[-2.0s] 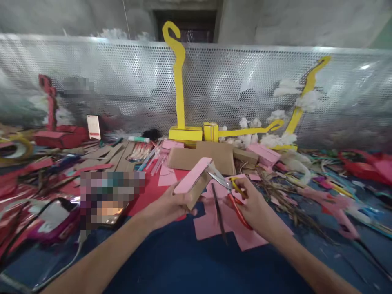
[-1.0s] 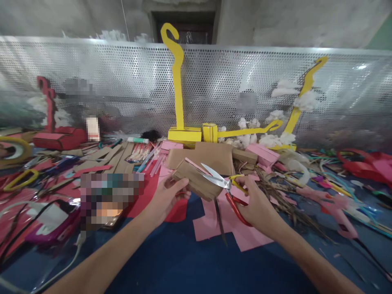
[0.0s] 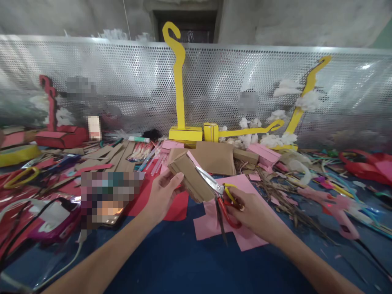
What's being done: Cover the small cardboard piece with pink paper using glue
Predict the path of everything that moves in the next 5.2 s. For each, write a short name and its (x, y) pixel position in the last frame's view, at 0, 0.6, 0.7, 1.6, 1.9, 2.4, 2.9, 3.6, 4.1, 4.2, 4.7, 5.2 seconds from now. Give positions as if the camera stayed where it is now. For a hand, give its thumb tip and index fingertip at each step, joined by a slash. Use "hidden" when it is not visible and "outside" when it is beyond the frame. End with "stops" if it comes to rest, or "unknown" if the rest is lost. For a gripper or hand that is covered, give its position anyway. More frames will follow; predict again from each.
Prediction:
small cardboard box with pink paper: (192, 176) (190, 175) (191, 177) (190, 176) (194, 180) (194, 180) (195, 180) (198, 186) (199, 186) (198, 186) (190, 181) (185, 179)
scissors with red and yellow handles: (220, 191) (221, 192) (220, 192) (223, 191) (220, 193) (219, 194) (220, 192) (220, 193) (221, 193) (221, 193) (230, 187) (219, 198)
left hand: (182, 174)/(184, 167) (181, 173)/(183, 168) (182, 174)/(183, 168) (181, 174)/(184, 168) (186, 178)/(188, 172) (187, 178)/(189, 173) (186, 177)/(188, 170) (193, 185)/(196, 173) (194, 185)/(196, 174) (194, 184)/(196, 174) (181, 171)/(190, 174) (180, 174)/(187, 175)
right hand: (229, 205)/(227, 202) (226, 208)/(227, 201) (224, 208)/(226, 202) (226, 209)/(230, 202) (225, 208)/(228, 204) (223, 209)/(230, 209) (226, 205)/(229, 205) (223, 205)/(230, 204) (225, 209)/(229, 204) (225, 207)/(228, 205) (226, 204)/(230, 195) (223, 213)/(226, 205)

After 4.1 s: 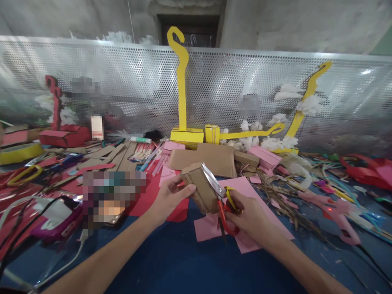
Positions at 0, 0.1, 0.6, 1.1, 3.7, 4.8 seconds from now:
small cardboard box with pink paper: (200, 188) (199, 187) (191, 182) (186, 180) stops
scissors with red and yellow handles: (222, 195) (221, 195) (231, 189) (220, 200) (217, 208) (216, 207)
left hand: (195, 186)/(197, 176) (195, 186)/(197, 175) (182, 172)/(191, 176) (181, 175)/(188, 177) (182, 179)/(185, 181) (183, 179)/(186, 180)
right hand: (226, 211)/(229, 207) (226, 209)/(228, 207) (227, 206)/(230, 197) (223, 215)/(227, 207) (226, 221)/(226, 214) (224, 222)/(227, 216)

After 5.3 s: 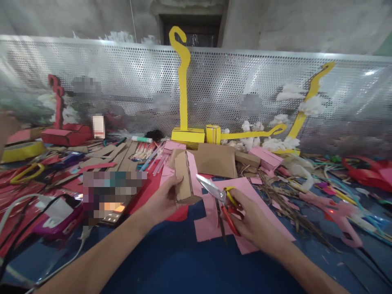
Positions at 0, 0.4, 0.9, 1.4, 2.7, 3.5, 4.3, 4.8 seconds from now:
small cardboard box with pink paper: (187, 177) (188, 179) (188, 178) (182, 173) (183, 173) (189, 188) (202, 198) (201, 205)
scissors with red and yellow handles: (223, 198) (218, 208) (219, 205) (218, 203) (235, 184) (234, 191) (241, 190) (241, 190)
left hand: (183, 177)/(187, 177) (184, 179)/(189, 179) (184, 178)/(188, 179) (182, 175)/(185, 173) (180, 172)/(183, 168) (190, 181)/(195, 185) (203, 197)/(200, 180) (201, 195)/(203, 184)
right hand: (227, 211)/(231, 209) (225, 221)/(226, 213) (227, 216)/(231, 215) (230, 216)/(226, 206) (236, 193)/(235, 190) (238, 192)/(235, 193) (224, 216)/(212, 194) (225, 215)/(210, 196)

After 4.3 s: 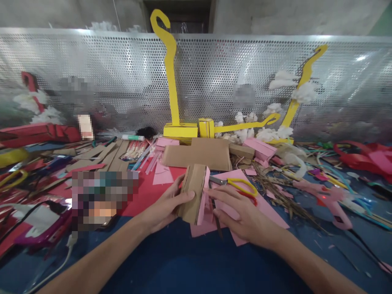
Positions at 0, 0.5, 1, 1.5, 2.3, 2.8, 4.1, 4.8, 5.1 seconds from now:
small cardboard box with pink paper: (195, 194) (193, 201) (202, 215) (208, 192) (207, 198) (208, 202) (201, 200) stops
left hand: (194, 193)/(193, 176) (193, 192)/(196, 180) (201, 207)/(207, 191) (199, 196)/(199, 181) (198, 199)/(201, 188) (193, 192)/(203, 189) (208, 223)/(202, 180) (205, 219)/(199, 182) (201, 215)/(201, 181)
right hand: (217, 211)/(205, 189) (218, 210)/(201, 192) (212, 219)/(211, 184) (223, 190)/(219, 181) (219, 201)/(213, 184) (215, 204)/(211, 188) (207, 224)/(206, 189) (207, 223)/(205, 187) (212, 226)/(205, 189)

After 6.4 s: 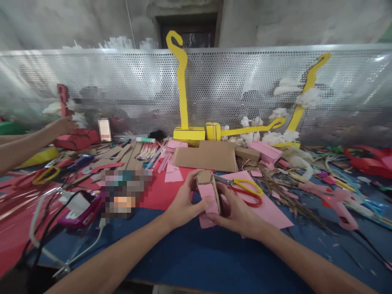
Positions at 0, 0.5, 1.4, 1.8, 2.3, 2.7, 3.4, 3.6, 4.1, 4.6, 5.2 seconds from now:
small cardboard box with pink paper: (208, 194) (216, 184) (216, 189) (214, 188) (212, 188) (211, 187) (210, 185) (209, 185) (210, 183) (213, 186) (213, 185)
left hand: (213, 199)/(206, 172) (222, 202)/(213, 164) (218, 209)/(211, 169) (219, 206)/(212, 172) (216, 195)/(214, 176) (217, 197)/(213, 177) (214, 194)/(211, 176) (215, 194)/(211, 176) (215, 193)/(212, 176) (217, 201)/(215, 175) (214, 205)/(214, 177)
right hand: (211, 216)/(210, 183) (216, 200)/(216, 178) (226, 207)/(220, 179) (221, 206)/(218, 178) (217, 204)/(213, 181) (221, 205)/(214, 181) (218, 203)/(213, 181) (218, 203)/(212, 181) (218, 204)/(213, 185) (217, 206)/(215, 180) (215, 207)/(215, 180)

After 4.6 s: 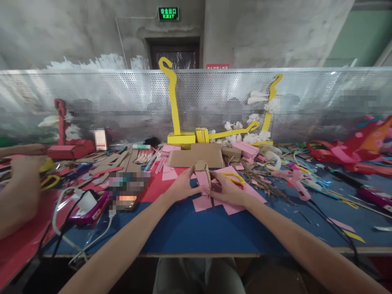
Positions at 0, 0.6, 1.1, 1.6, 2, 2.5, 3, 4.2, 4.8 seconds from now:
small cardboard box with pink paper: (203, 176) (203, 176) (202, 180) (197, 177) (198, 170) (195, 165) (197, 153) (197, 156) (204, 163)
left hand: (207, 187)/(204, 168) (205, 192)/(204, 169) (202, 192)/(202, 172) (187, 177)/(189, 172) unknown
right hand: (207, 192)/(205, 172) (206, 194)/(205, 172) (207, 194)/(206, 173) (208, 186)/(203, 168) (209, 175)/(204, 162) (207, 165)/(198, 157) (206, 148)/(196, 141) (205, 153)/(197, 143) (207, 169)/(210, 157)

